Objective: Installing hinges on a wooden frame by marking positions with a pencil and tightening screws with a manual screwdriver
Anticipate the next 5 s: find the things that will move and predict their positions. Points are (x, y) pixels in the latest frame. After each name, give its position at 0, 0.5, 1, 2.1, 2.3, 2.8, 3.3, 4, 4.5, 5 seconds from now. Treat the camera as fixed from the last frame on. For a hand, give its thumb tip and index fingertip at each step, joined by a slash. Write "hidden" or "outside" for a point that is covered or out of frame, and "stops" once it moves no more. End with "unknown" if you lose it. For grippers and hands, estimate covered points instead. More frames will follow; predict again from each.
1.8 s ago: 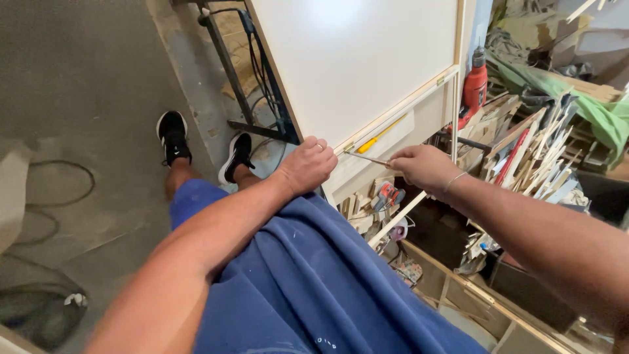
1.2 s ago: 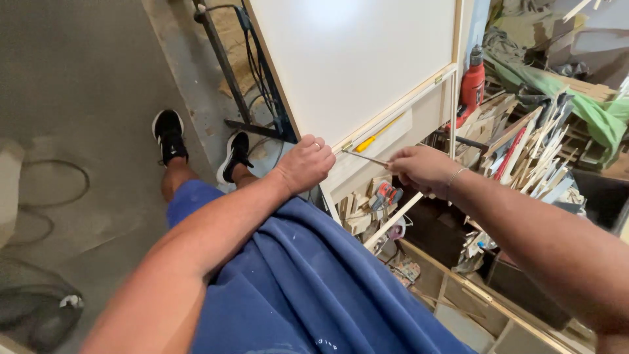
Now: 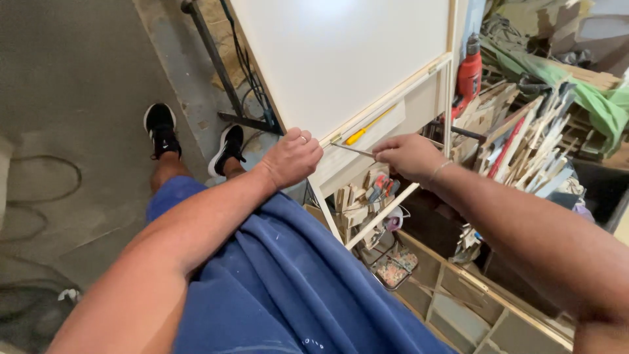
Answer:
yellow screwdriver: (364, 131) (364, 131) (364, 131) (364, 131) (367, 135) (390, 177) (384, 176) (550, 281) (534, 254) (484, 218)
brown-handled screwdriver: (370, 154) (364, 155) (375, 164) (414, 116) stops
hinged wooden lid frame: (383, 157) (383, 157) (383, 157) (383, 157) (383, 157) (383, 157) (383, 157) (413, 177) (380, 31) (370, 26)
left hand: (318, 155)/(314, 156) (318, 158)/(313, 155) (322, 156)/(315, 154) (328, 166)/(341, 150) (328, 161)/(336, 151) (322, 158)/(328, 142) (329, 173)/(330, 161) (340, 226)/(341, 220) (322, 148)/(299, 150) (277, 106)/(262, 121)
right hand: (375, 160)/(372, 157) (383, 172)/(372, 163) (383, 171)/(378, 173) (354, 142)/(362, 130) (343, 150)/(352, 144) (396, 188)/(397, 180) (395, 186)/(395, 179) (535, 297)/(531, 296) (524, 278)/(530, 276) (483, 240)/(485, 234)

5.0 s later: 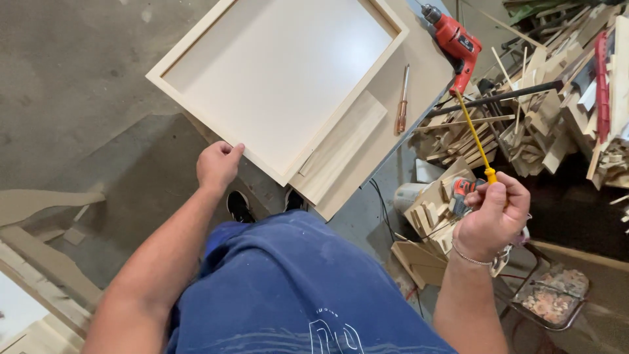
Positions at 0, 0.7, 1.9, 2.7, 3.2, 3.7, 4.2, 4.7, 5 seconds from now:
yellow screwdriver: (485, 159) (478, 161) (440, 185) (427, 160) (409, 151) (401, 148) (403, 157) (408, 165) (422, 174)
hinged wooden lid frame: (279, 57) (287, 57) (298, 65) (298, 65) (298, 65) (298, 65) (298, 65) (289, 51) (338, 52)
left hand: (240, 146)/(233, 162) (206, 104)/(173, 97) (296, 176)/(286, 170) (296, 180)/(287, 173) (294, 185)/(289, 172) (295, 181)/(287, 176) (277, 162)/(252, 148) (240, 141)/(221, 136) (279, 156)/(272, 154)
right hand: (500, 186)/(498, 179) (495, 188)/(495, 181) (454, 198)/(453, 193) (444, 171)/(442, 165) (428, 155)/(424, 150) (419, 148)/(416, 145) (419, 159)/(416, 155) (424, 170)/(421, 166) (437, 182)/(435, 176)

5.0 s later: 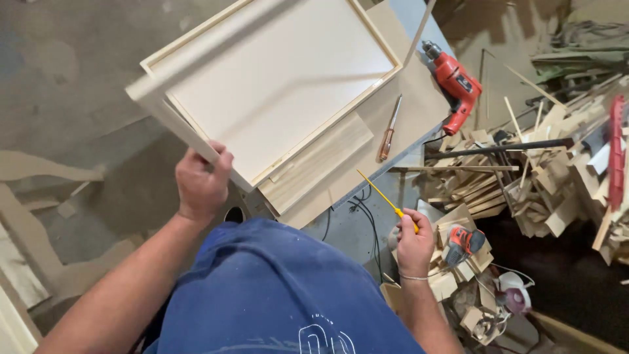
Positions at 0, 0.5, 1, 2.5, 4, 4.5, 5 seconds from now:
yellow screwdriver: (393, 206) (482, 290) (430, 302) (294, 171) (272, 160) (270, 157) hidden
hinged wooden lid frame: (290, 59) (382, 184) (355, 181) (371, 176) stops
left hand: (230, 154)/(225, 152) (306, 276)/(306, 262) (304, 254)/(306, 253) (279, 181)/(269, 173) (282, 181)/(279, 165) (284, 164)/(279, 165) (289, 168)/(283, 164)
right hand: (408, 217)/(407, 211) (483, 316)/(488, 310) (436, 329)/(438, 320) (305, 171)/(306, 174) (276, 166)/(281, 163) (266, 153)/(281, 153) (271, 163)/(280, 156)

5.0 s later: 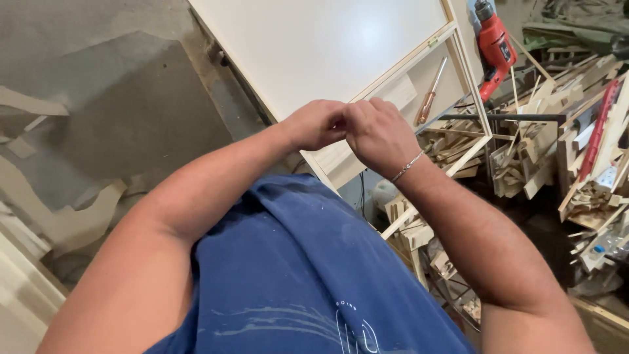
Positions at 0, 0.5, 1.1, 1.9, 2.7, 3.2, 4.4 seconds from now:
yellow screwdriver: hidden hidden (362, 128) (360, 137) (371, 135) (329, 126) (363, 91)
left hand: (352, 130)/(343, 125) (346, 129)/(345, 131) (350, 131)/(347, 131) (327, 138)/(330, 129) (311, 116)/(309, 111) (322, 139)/(315, 132) (322, 138)/(315, 132)
right hand: (344, 125)/(354, 118) (354, 131)/(364, 128) (374, 139)/(371, 131) (369, 136)/(371, 135) (367, 152)/(365, 146) (331, 133)/(333, 112) (363, 108)/(363, 97)

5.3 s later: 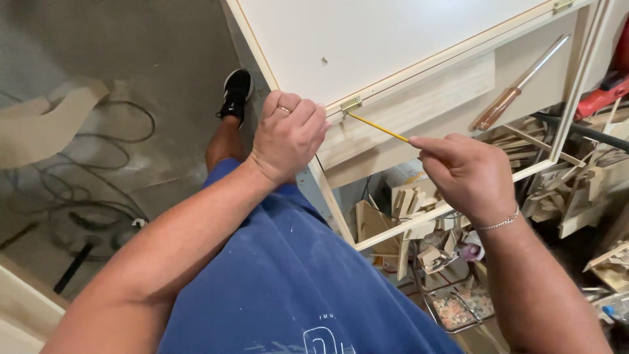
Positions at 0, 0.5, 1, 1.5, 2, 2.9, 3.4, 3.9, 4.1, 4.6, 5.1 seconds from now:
yellow screwdriver: (401, 138) (386, 130) (379, 145) (393, 145) (381, 141) (374, 147) (383, 194) (388, 184) (388, 184) (382, 195) (401, 203)
small screw: (324, 61) (324, 61) (324, 61) (324, 61) (324, 61) (324, 61) (324, 61) (333, 83) (336, 92) (345, 114) (354, 119)
left hand: (327, 117)/(317, 118) (327, 116)/(317, 115) (329, 119)/(319, 116) (331, 120)/(317, 117) (327, 117)/(316, 119) (333, 119)/(317, 120) (327, 122)/(315, 110) (321, 53)/(320, 55) (321, 52)/(323, 54) (339, 104)/(346, 90) (346, 116)/(350, 109)
right hand: (426, 153)/(415, 141) (411, 144)/(405, 145) (404, 173)/(392, 164) (412, 170)/(405, 159) (399, 162)/(397, 158) (386, 174)/(379, 159) (386, 210)/(385, 195) (389, 201)/(387, 189) (388, 204)/(389, 189) (390, 213)/(390, 199) (405, 221)/(412, 210)

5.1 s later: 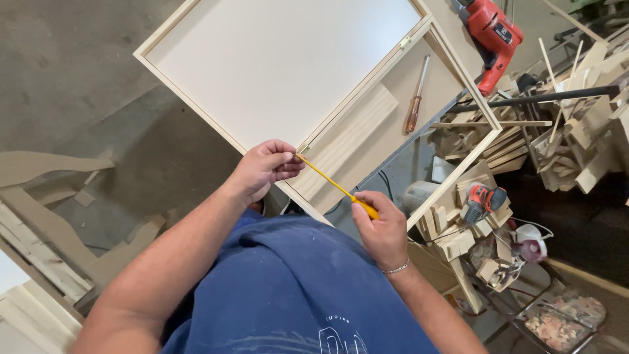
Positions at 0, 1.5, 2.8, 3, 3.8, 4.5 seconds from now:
yellow screwdriver: (346, 193) (307, 216) (331, 158) (332, 157) (321, 153) (326, 173)
small screw: (296, 154) (303, 198) (301, 157) hidden hidden hidden
left hand: (291, 155)/(293, 150) (307, 202)/(312, 199) (293, 171)/(285, 163) (292, 169)/(284, 165) (292, 168)/(287, 164) (293, 173)/(291, 173)
right hand: (355, 204)/(355, 194) (301, 202)/(303, 200) (322, 157)/(322, 161) (321, 156)/(322, 160) (309, 155)/(313, 160) (318, 173)/(316, 170)

